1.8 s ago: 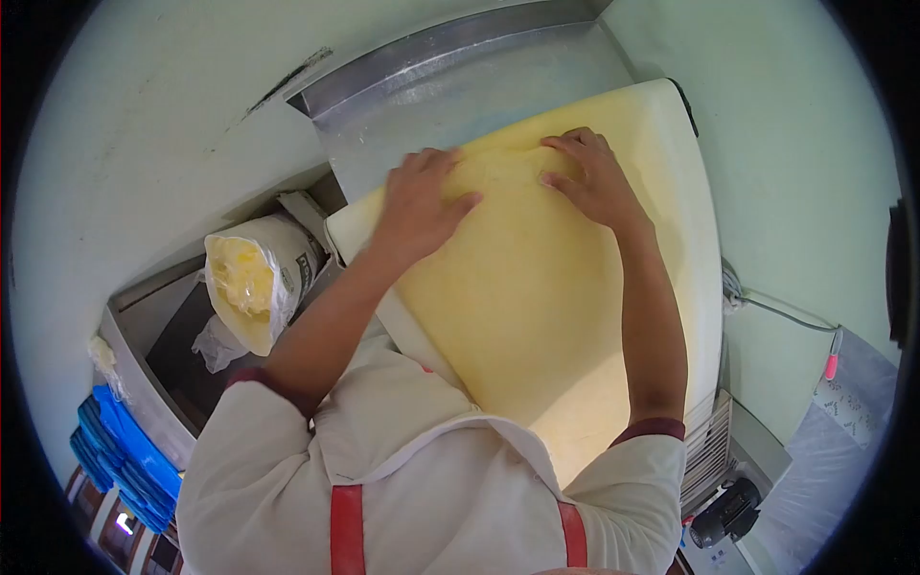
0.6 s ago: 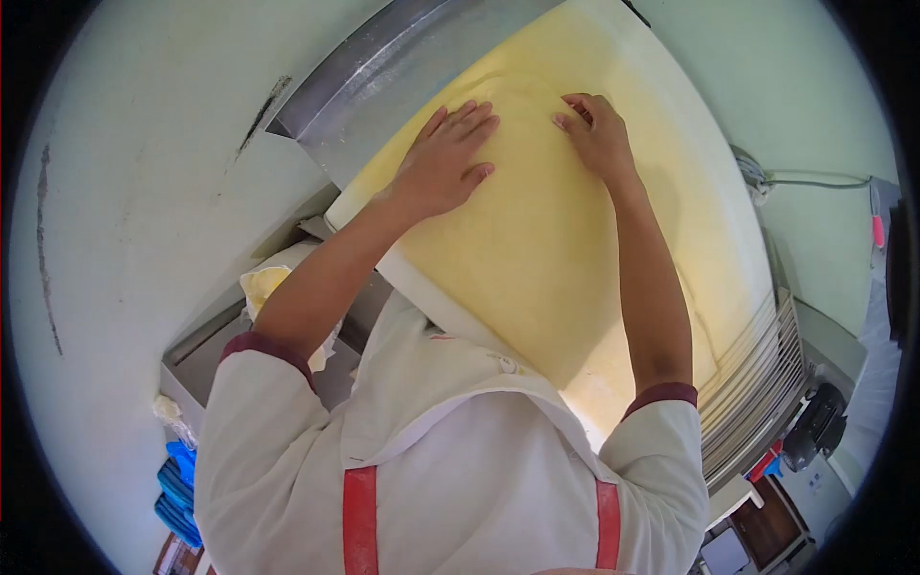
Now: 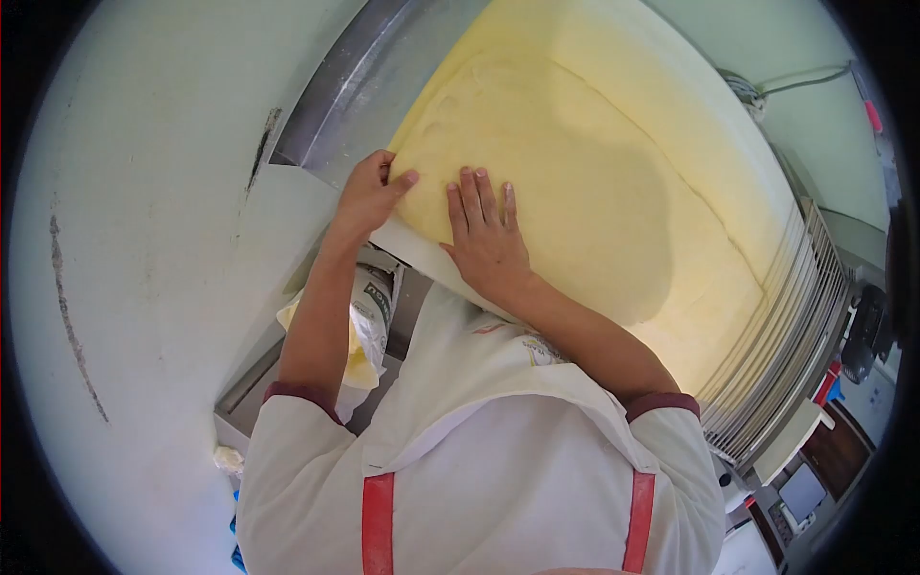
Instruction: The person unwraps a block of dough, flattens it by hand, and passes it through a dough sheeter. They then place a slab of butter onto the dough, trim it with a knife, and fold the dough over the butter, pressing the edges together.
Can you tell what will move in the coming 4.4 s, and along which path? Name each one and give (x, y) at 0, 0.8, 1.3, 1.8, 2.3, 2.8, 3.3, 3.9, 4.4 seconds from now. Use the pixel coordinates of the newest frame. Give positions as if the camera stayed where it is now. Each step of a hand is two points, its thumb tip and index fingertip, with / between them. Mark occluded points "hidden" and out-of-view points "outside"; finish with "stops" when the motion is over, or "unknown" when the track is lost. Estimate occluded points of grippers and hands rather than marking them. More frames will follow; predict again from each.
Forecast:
pale yellow dough sheet: (575, 216) (605, 212) (635, 241) (673, 300) (687, 306) (663, 283) (644, 264) (629, 236) (628, 232)
left hand: (417, 173)/(406, 165) (589, 98)/(596, 83) (592, 99)/(590, 88) (745, 279)/(753, 259) (747, 275)/(739, 257) (732, 259)/(722, 247) (706, 220)/(696, 211) (685, 179)/(680, 168) (665, 169)/(671, 154)
right hand: (445, 249)/(457, 187) (596, 111)/(615, 104) (632, 137)/(647, 131) (685, 375)/(702, 393) (692, 368)/(699, 370) (655, 347)/(671, 351) (612, 324)/(634, 323) (566, 313)/(589, 299) (689, 186)/(693, 174)

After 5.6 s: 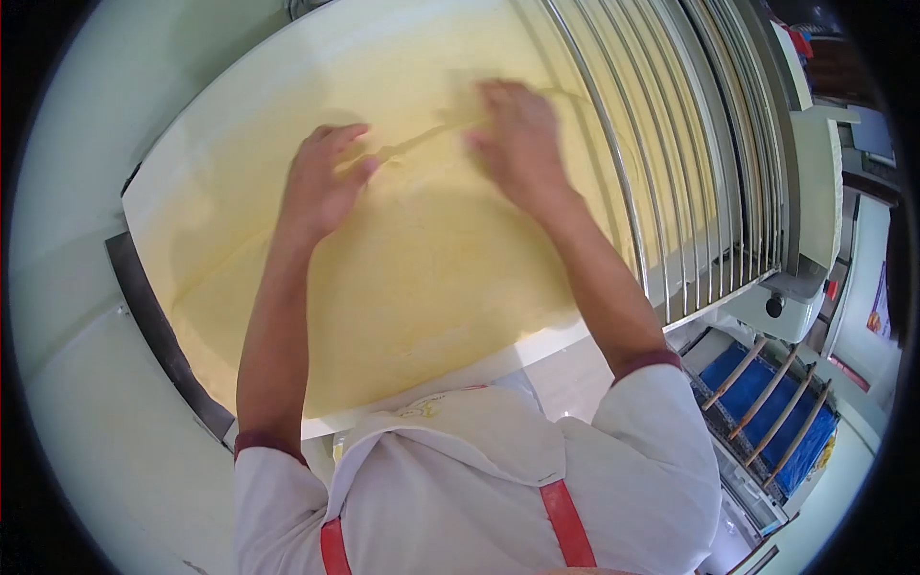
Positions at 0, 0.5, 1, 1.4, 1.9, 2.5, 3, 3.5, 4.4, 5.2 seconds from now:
pale yellow dough sheet: (417, 266) (431, 257) (433, 256) (425, 259) (390, 237) (382, 233) (398, 213) (373, 215) stops
left hand: (372, 162)/(362, 130) (556, 115)/(553, 98) (601, 139)/(611, 127) (604, 168)/(615, 161) (622, 262)/(634, 254) (624, 268)/(628, 258) (628, 285)/(644, 267) (285, 392)/(292, 374) (349, 423)/(360, 411) (345, 504)/(340, 501)
right hand: (469, 135)/(487, 84) (570, 141)/(613, 126) (606, 202)/(641, 187) (612, 244)/(636, 231) (624, 280)/(630, 273) (614, 287)/(616, 275) (584, 334)/(584, 314) (520, 373)/(514, 355) (282, 358)/(277, 346) (266, 449)/(252, 455)

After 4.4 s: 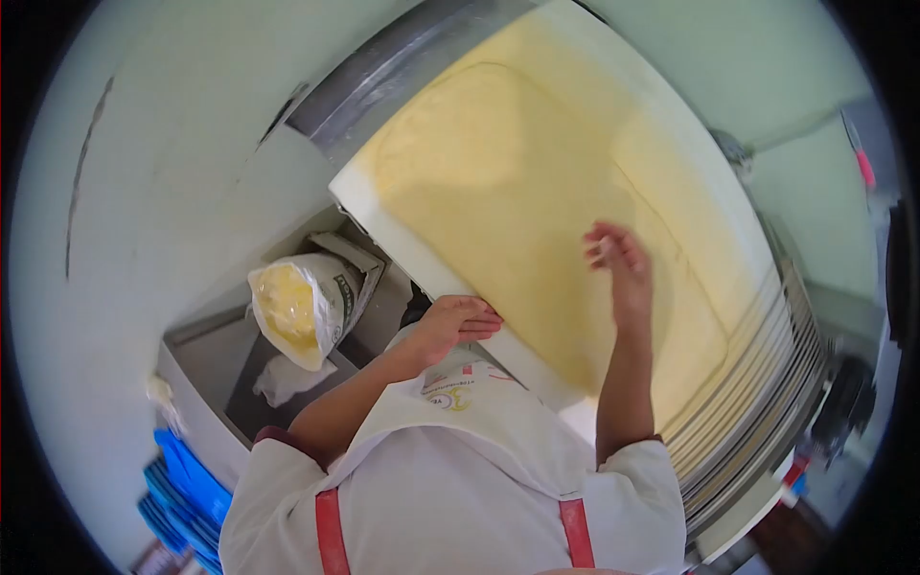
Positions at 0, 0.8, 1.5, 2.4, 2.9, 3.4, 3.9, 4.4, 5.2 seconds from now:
yellow butter slab: (309, 532) (309, 532) (302, 510) (262, 452) (316, 386) (571, 325) (586, 290) (583, 287) (589, 282)
clear plastic wrap: hidden (279, 535) (285, 549) (250, 488) (253, 438) (594, 342) (636, 255) (652, 243) (602, 279)
left hand: (484, 305)/(495, 312) (285, 316)/(281, 307) (334, 549)/(341, 551) (246, 481)/(230, 468) (195, 407)/(190, 385) (518, 261)/(529, 253) (556, 213)/(551, 207) (561, 197)/(542, 191) (557, 200)/(553, 203)
right hand: (603, 240)/(594, 227) (373, 202)/(353, 181) (267, 489)/(253, 482) (256, 422)/(249, 402) (433, 403)/(452, 342) (644, 389)/(660, 369) (664, 337)/(677, 330) (660, 329)/(684, 331) (667, 323)/(693, 320)

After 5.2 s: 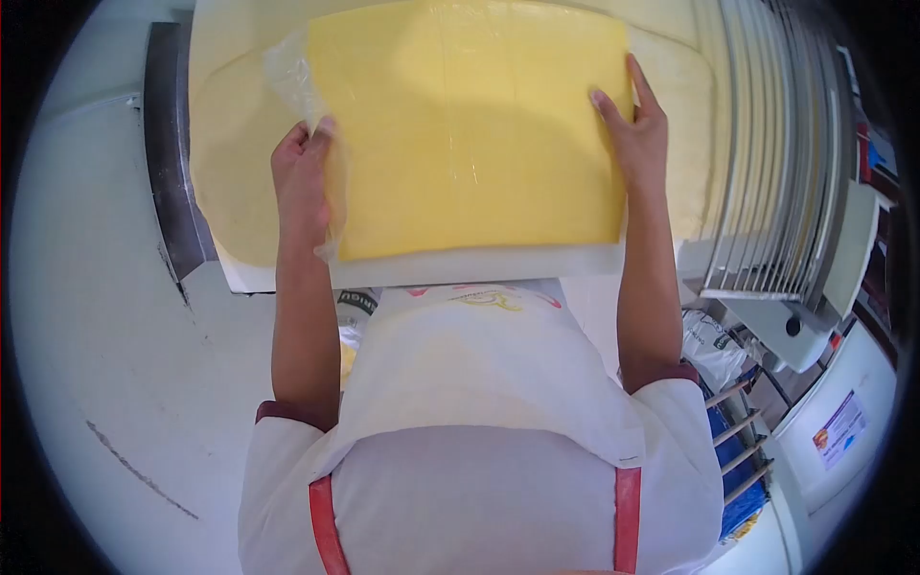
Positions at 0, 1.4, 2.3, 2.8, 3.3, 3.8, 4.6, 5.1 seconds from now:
clear plastic wrap: (453, 129) (594, 162) (424, 129) (362, 142) (359, 122) (366, 120) (365, 141) (363, 137)
green-handled knife: hidden hidden (713, 325) (567, 57) (349, 255) (341, 204) (379, 63) (297, 131)
left hand: (328, 119)/(334, 122) (646, 103)/(638, 53) (282, 155)/(279, 154) (270, 109)/(278, 130) (274, 188)/(276, 203) (277, 194)/(279, 207) (261, 118)/(275, 136) (245, 128)/(254, 140)
right hand: (594, 95)/(628, 63) (684, 209)/(690, 206) (735, 329)/(734, 325) (563, 106)/(563, 78) (366, 220)/(333, 218) (346, 168)/(329, 177) (395, 93)/(383, 71) (349, 132)/(299, 125)

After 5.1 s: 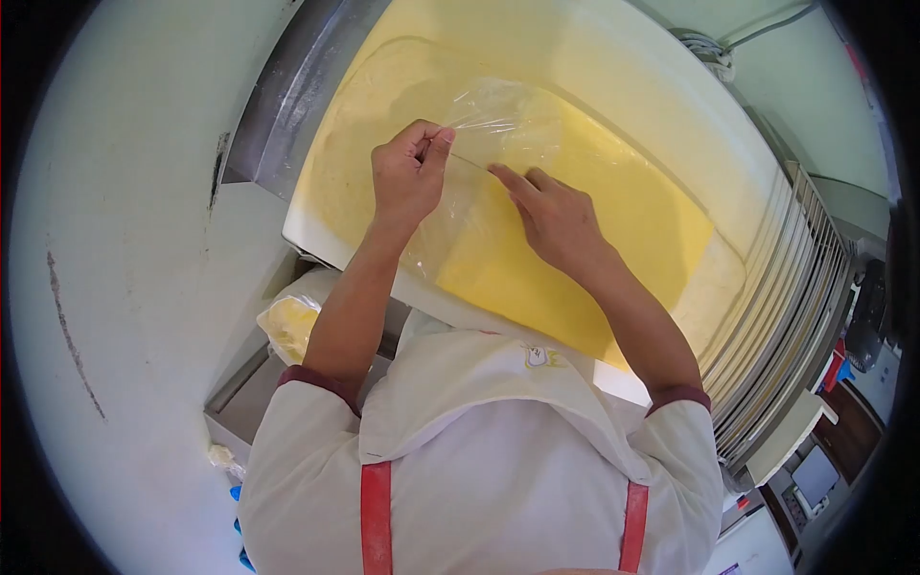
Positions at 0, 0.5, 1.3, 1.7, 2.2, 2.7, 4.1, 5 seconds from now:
clear plastic wrap: (510, 201) (526, 201) (570, 225) (570, 225) (570, 225) (570, 225) (481, 332) (598, 159)
green-handled knife: (489, 171) (617, 242) (693, 264) (689, 259) (645, 357) (711, 354) (714, 175) (714, 175)
left hand: (450, 131)/(445, 145) (438, 127)/(439, 135) (698, 279)/(716, 241) (698, 276)/(716, 241) (696, 275)/(715, 241) (488, 181)/(446, 144) (386, 354)/(386, 346) outside/(546, 0)
right hand: (527, 204)/(497, 170) (654, 283)/(636, 248) (704, 295)/(713, 271) (703, 288)/(712, 265) (656, 382)/(669, 360) (718, 389)/(733, 369) (519, 421)/(527, 408) (718, 193)/(717, 190)

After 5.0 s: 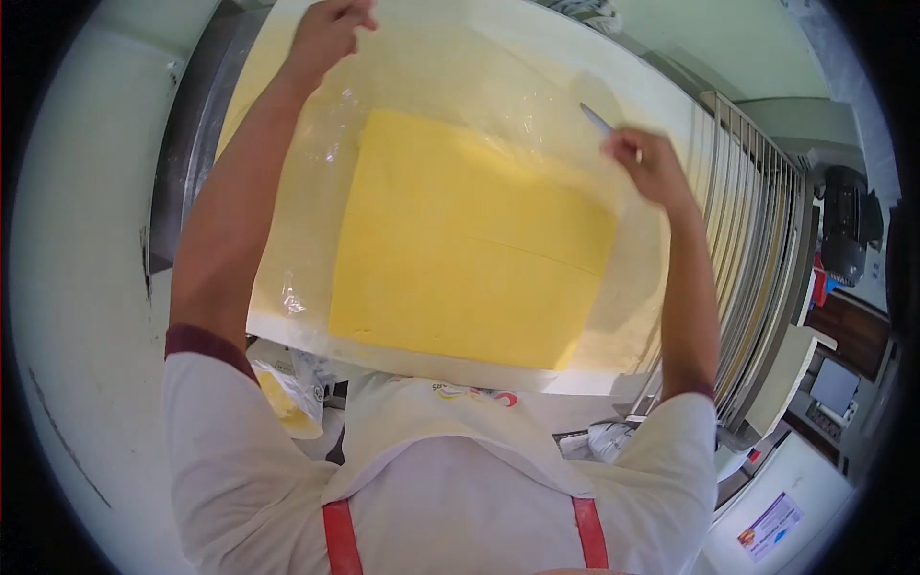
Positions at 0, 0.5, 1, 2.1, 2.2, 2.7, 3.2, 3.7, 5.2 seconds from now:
yellow butter slab: (467, 241) (463, 243) (633, 292) (512, 231) (501, 242) (483, 247) (471, 243) (470, 242) (466, 253)
clear plastic wrap: (467, 158) (445, 222) (574, 340) (515, 252) (498, 280) (488, 286) (475, 291) (474, 270) (493, 303)
left hand: (363, 7)/(368, 15) (319, 216)/(310, 236) unknown
right hand: (611, 151)/(610, 148) (610, 141)/(625, 114) (499, 287)/(538, 245) (583, 396)/(587, 374) (582, 397)/(584, 375) (568, 372)/(564, 351) (501, 283)/(484, 264) (518, 270)/(498, 249) (584, 385)/(586, 396)

